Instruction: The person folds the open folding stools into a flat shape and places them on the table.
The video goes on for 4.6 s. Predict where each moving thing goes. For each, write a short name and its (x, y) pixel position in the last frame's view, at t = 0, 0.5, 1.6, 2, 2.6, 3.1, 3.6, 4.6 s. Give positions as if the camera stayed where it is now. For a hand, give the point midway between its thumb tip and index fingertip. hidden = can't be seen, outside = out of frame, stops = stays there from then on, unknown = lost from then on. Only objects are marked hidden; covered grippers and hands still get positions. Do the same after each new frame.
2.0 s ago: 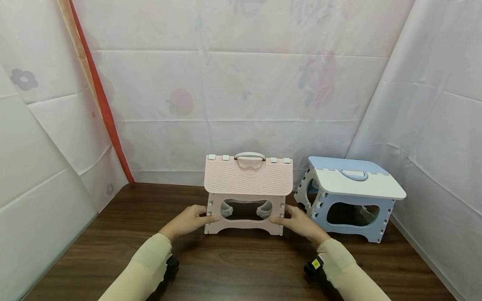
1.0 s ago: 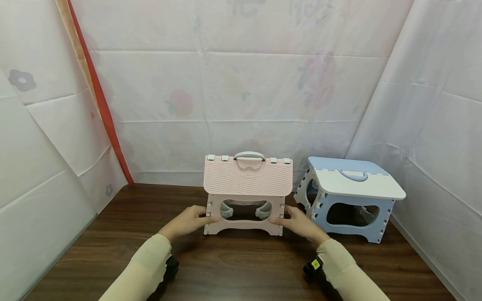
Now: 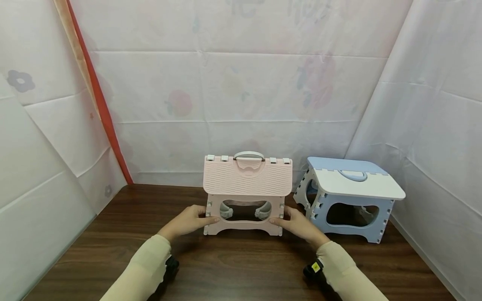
left hand: (212, 218) (209, 216) (201, 198) (201, 195) stops
right hand: (266, 214) (268, 210) (277, 201) (276, 198) stops

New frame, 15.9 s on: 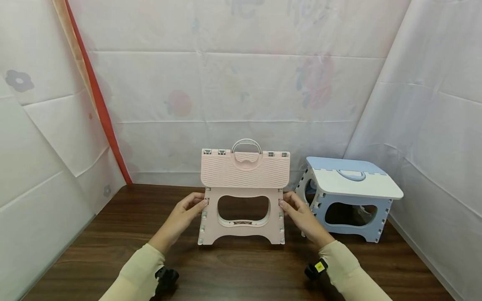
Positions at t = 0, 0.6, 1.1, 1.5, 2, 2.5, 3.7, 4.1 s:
left hand: (201, 201) (201, 201) (202, 202) (203, 204) (203, 206) (203, 207) (202, 211) (202, 212)
right hand: (274, 202) (272, 203) (272, 205) (272, 207) (270, 209) (268, 210) (268, 214) (268, 216)

